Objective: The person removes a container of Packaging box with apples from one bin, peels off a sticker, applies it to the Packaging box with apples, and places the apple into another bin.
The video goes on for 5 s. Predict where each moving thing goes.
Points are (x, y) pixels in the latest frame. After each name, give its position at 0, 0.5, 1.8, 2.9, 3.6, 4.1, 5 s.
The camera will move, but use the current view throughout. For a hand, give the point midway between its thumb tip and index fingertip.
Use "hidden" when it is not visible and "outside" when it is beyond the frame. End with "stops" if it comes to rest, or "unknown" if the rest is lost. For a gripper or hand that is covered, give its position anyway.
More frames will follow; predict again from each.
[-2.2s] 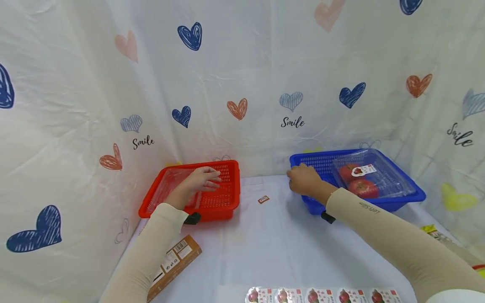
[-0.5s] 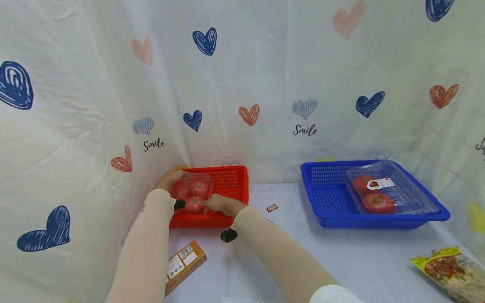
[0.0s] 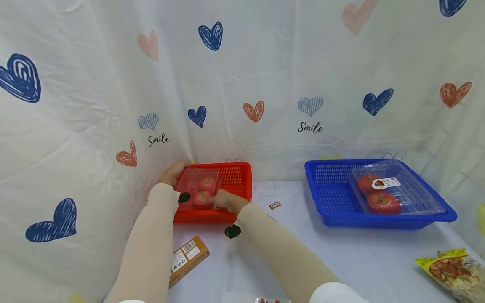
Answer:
clear plastic box with two apples: (199, 189) (199, 183) (220, 195) (245, 228) (264, 246) (277, 250) (287, 251)
left hand: (199, 169) (192, 153) (199, 168) (210, 210) (223, 244) (234, 258) (250, 262)
right hand: (214, 201) (215, 189) (250, 191) (286, 217) (308, 226) (321, 227) (325, 229)

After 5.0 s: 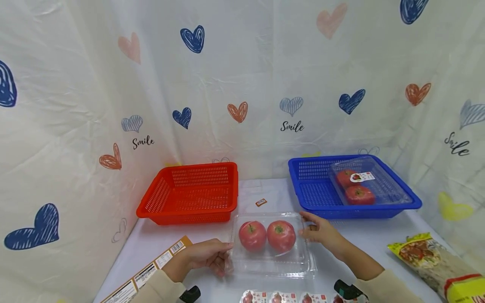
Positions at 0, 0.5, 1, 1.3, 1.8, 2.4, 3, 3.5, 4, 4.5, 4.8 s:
white strip of apple stickers: (300, 298) (300, 298) (300, 298) (300, 298) (300, 298) (300, 298) (291, 294) (290, 289) (291, 290) stops
apple label sticker: (253, 297) (253, 297) (253, 297) (253, 297) (253, 297) (253, 297) (253, 297) (257, 289) (260, 286) stops
left hand: (237, 256) (240, 253) (242, 251) (243, 249) (240, 246) (237, 289) (236, 301) (241, 289) (250, 274) (257, 268) (258, 266)
right hand: (307, 221) (307, 220) (308, 219) (308, 220) (308, 221) (310, 231) (299, 237) (292, 242) (275, 266) (262, 283) (261, 282)

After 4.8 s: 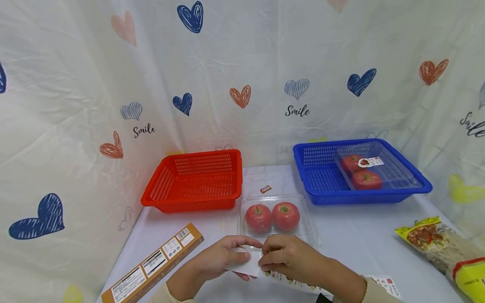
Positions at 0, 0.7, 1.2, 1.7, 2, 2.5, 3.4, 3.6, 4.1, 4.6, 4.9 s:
apple label sticker: (271, 272) (270, 270) (274, 268) (280, 267) (282, 264) (283, 254) (274, 244) (274, 242) (277, 221) (276, 213) (276, 214)
left hand: (264, 254) (260, 257) (254, 266) (250, 273) (248, 276) (243, 284) (245, 240) (246, 235) stops
right hand: (268, 270) (272, 273) (278, 274) (284, 274) (287, 273) (289, 260) (288, 241) (286, 236) (283, 212) (282, 206) (281, 206)

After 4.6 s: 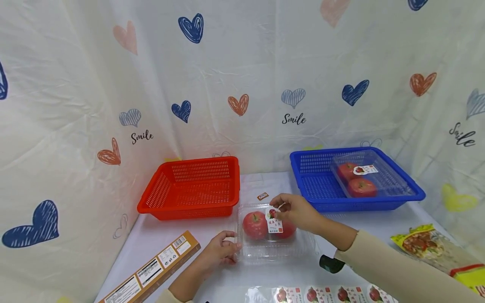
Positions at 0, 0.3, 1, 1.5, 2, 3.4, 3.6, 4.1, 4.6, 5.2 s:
right hand: (279, 212) (278, 212) (278, 216) (278, 217) (277, 219) (278, 219) (278, 221) (279, 229) (287, 230) (291, 221)

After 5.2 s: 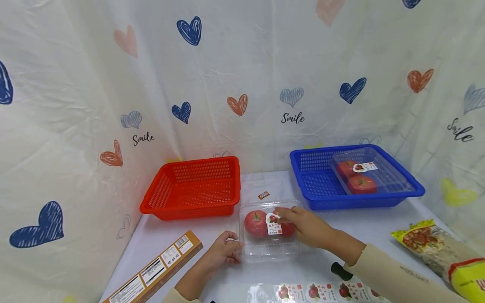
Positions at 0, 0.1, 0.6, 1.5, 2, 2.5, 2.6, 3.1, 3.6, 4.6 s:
left hand: (247, 241) (247, 241) (247, 242) (247, 241) (265, 272) (271, 260) (269, 258) (267, 252) (262, 237) unknown
right hand: (291, 219) (290, 218) (289, 222) (286, 221) (278, 208) (281, 208) (283, 209) (294, 215) (303, 223) unknown

